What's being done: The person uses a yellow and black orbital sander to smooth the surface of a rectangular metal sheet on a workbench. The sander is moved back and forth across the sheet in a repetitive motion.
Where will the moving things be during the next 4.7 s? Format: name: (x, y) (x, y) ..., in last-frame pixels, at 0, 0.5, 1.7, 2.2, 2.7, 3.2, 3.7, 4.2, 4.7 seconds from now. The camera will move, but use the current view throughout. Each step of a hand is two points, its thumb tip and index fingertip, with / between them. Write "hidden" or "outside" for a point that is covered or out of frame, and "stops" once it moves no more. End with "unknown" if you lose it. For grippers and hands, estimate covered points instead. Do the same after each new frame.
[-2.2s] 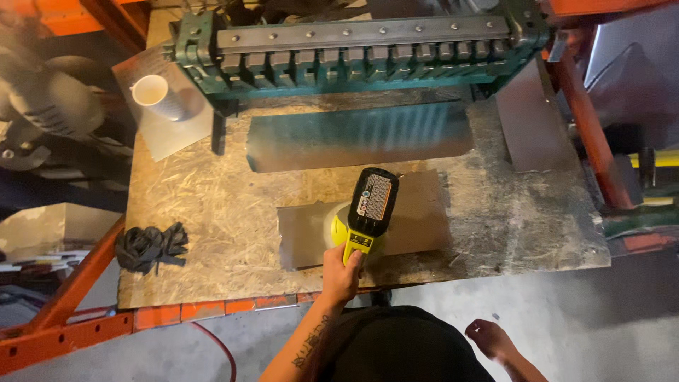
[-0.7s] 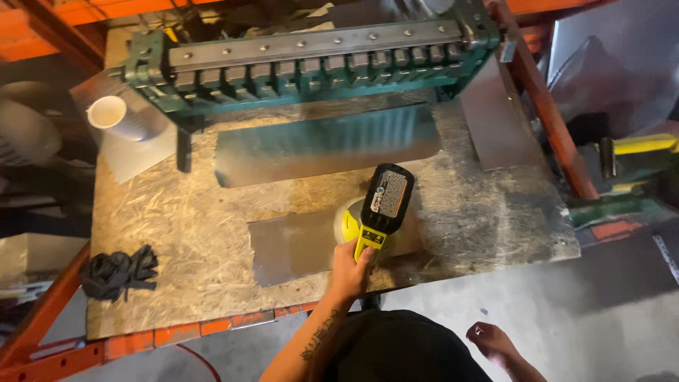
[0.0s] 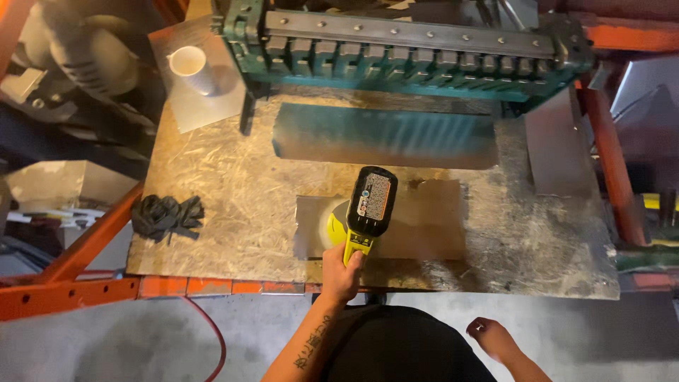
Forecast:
yellow and black orbital sander: (363, 216) (329, 218) (439, 206) (473, 202) (450, 210) (401, 216) (351, 220) (325, 223) (366, 222)
left hand: (360, 251)/(353, 264) (329, 255)/(326, 269) (429, 236)/(420, 248) (462, 231)/(452, 241) (449, 244)/(435, 253) (407, 257)/(395, 260) (358, 267)/(355, 265) (337, 276)/(336, 265) (367, 275)/(363, 262)
right hand: (470, 329)/(468, 336) (457, 323)/(456, 329) (481, 353)/(478, 359) (495, 368)/(494, 373) (464, 301)/(456, 282) (394, 265)/(393, 246) (341, 271)/(323, 267) (306, 267)/(301, 284) (341, 264)/(345, 278)

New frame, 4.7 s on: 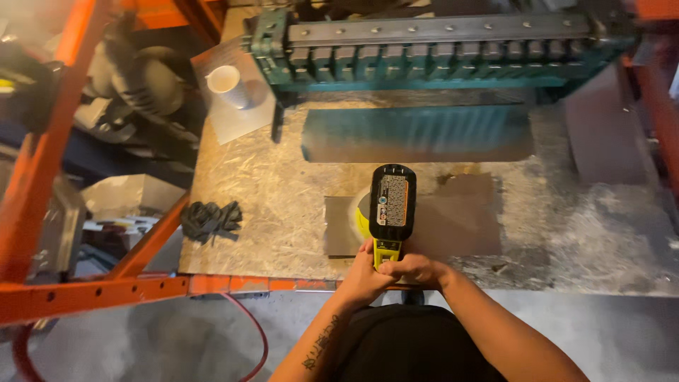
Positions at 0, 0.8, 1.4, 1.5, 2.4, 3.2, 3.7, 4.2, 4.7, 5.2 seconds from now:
yellow and black orbital sander: (387, 216) (472, 215) (484, 210) (471, 212) (361, 227) (350, 229) (406, 223) (484, 208) (511, 200) (450, 205)
left hand: (392, 268)/(388, 256) (469, 269)/(466, 260) (484, 262)/(478, 256) (475, 264)/(470, 257) (380, 279)/(373, 270) (362, 277)/(356, 269) (406, 272)/(402, 266) (485, 257)/(476, 249) (515, 249)/(499, 240) (456, 254)/(451, 253)
right hand: (362, 255)/(367, 269) (444, 260)/(438, 231) (453, 253)/(448, 229) (444, 254)/(438, 238) (339, 266)/(345, 280) (328, 279)/(324, 246) (380, 268)/(377, 237) (459, 246)/(459, 217) (490, 240)/(487, 210) (432, 254)/(423, 225)

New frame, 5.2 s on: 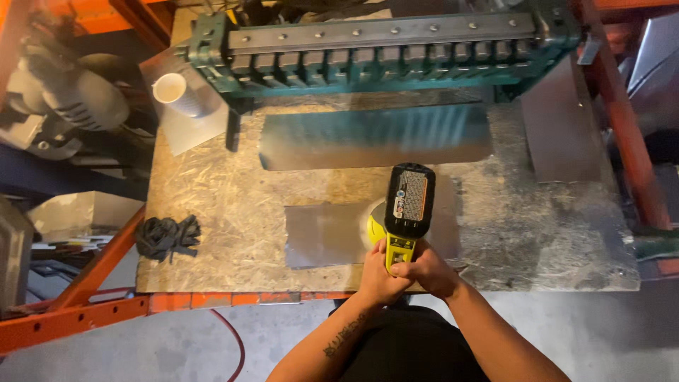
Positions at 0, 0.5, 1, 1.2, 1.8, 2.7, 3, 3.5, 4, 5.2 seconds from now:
yellow and black orbital sander: (402, 215) (321, 233) (302, 236) (316, 234) (387, 222) (435, 211) (398, 218) (322, 237) (282, 243) (413, 217)
left hand: (409, 265)/(405, 263) (336, 282)/(331, 277) (321, 283)/(312, 277) (333, 280)/(321, 277) (394, 270)/(381, 265) (440, 258)/(427, 255) (407, 263)/(395, 261) (345, 278)/(336, 278) (315, 282)/(305, 281) (423, 263)/(416, 256)
right hand: (384, 268)/(377, 236) (308, 288)/(292, 273) (278, 281)/(275, 273) (289, 276)/(287, 272) (367, 251)/(366, 239) (409, 235)/(414, 229) (380, 250)/(383, 237) (297, 277)/(306, 287) (261, 285)/(275, 305) (391, 253)/(388, 234)

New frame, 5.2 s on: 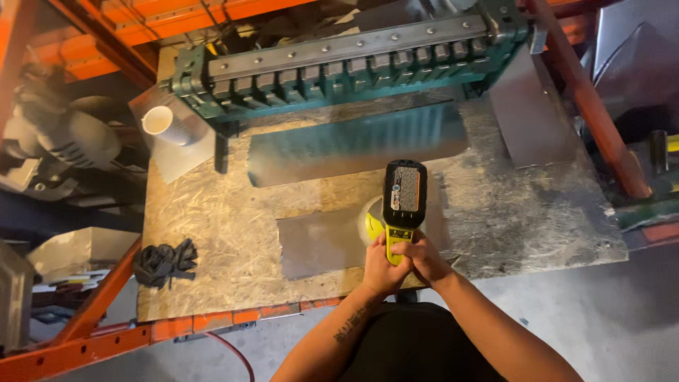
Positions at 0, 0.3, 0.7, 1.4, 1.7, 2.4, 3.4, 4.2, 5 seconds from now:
yellow and black orbital sander: (398, 210) (422, 195) (406, 204) (335, 234) (310, 244) (315, 240) (415, 216) (399, 218) (301, 248)
left hand: (413, 253)/(406, 247) (434, 240)/(423, 232) (420, 249)/(410, 245) (360, 276)/(350, 275) (340, 283)/(329, 283) (342, 286)/(334, 278) (425, 262)/(419, 258) (412, 261)/(402, 263) (335, 285)/(333, 286)
right hand: (381, 246)/(376, 229) (405, 223)/(404, 213) (388, 234)/(387, 225) (318, 270)/(318, 273) (283, 279)/(296, 297) (291, 280)/(304, 289) (396, 248)/(394, 235) (382, 266)/(381, 250) (285, 320)/(299, 328)

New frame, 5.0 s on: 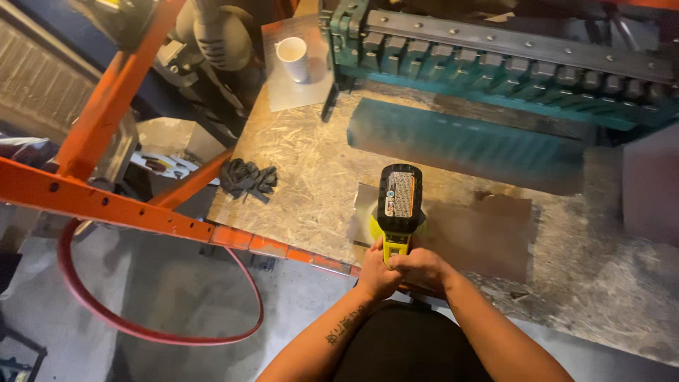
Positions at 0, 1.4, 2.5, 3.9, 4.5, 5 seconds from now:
yellow and black orbital sander: (398, 213) (477, 222) (502, 224) (387, 213) (437, 226) (507, 240)
left hand: (406, 262)/(402, 262) (465, 272)/(458, 272) (490, 270)/(488, 270) (390, 265)/(386, 259) (431, 276)/(428, 272) (493, 291)/(482, 287)
right hand: (372, 268)/(382, 281) (451, 253)/(458, 271) (472, 266)/(469, 242) (363, 261)/(362, 244) (411, 273)/(411, 247) (479, 280)/(482, 275)

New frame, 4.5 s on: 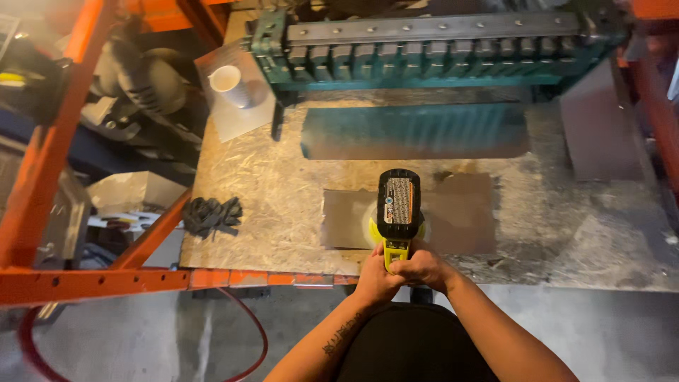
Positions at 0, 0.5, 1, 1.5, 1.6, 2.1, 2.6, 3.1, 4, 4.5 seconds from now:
yellow and black orbital sander: (398, 219) (463, 217) (494, 195) (483, 201) (471, 204) (421, 213) (373, 217) (349, 217) (441, 213) (483, 198)
left hand: (405, 268)/(402, 265) (464, 268)/(453, 267) (497, 247)/(488, 242) (481, 255)/(477, 253) (470, 259)/(464, 258) (423, 259)/(418, 261) (385, 267)/(379, 267) (366, 268)/(357, 265) (443, 266)/(439, 263) (483, 250)/(476, 248)
right hand: (382, 272)/(377, 246) (441, 263)/(444, 258) (475, 239)/(466, 220) (467, 243)/(460, 234) (453, 251)/(450, 231) (401, 259)/(398, 248) (358, 271)/(356, 262) (329, 273)/(333, 266) (421, 259)/(415, 233) (463, 242)/(455, 216)

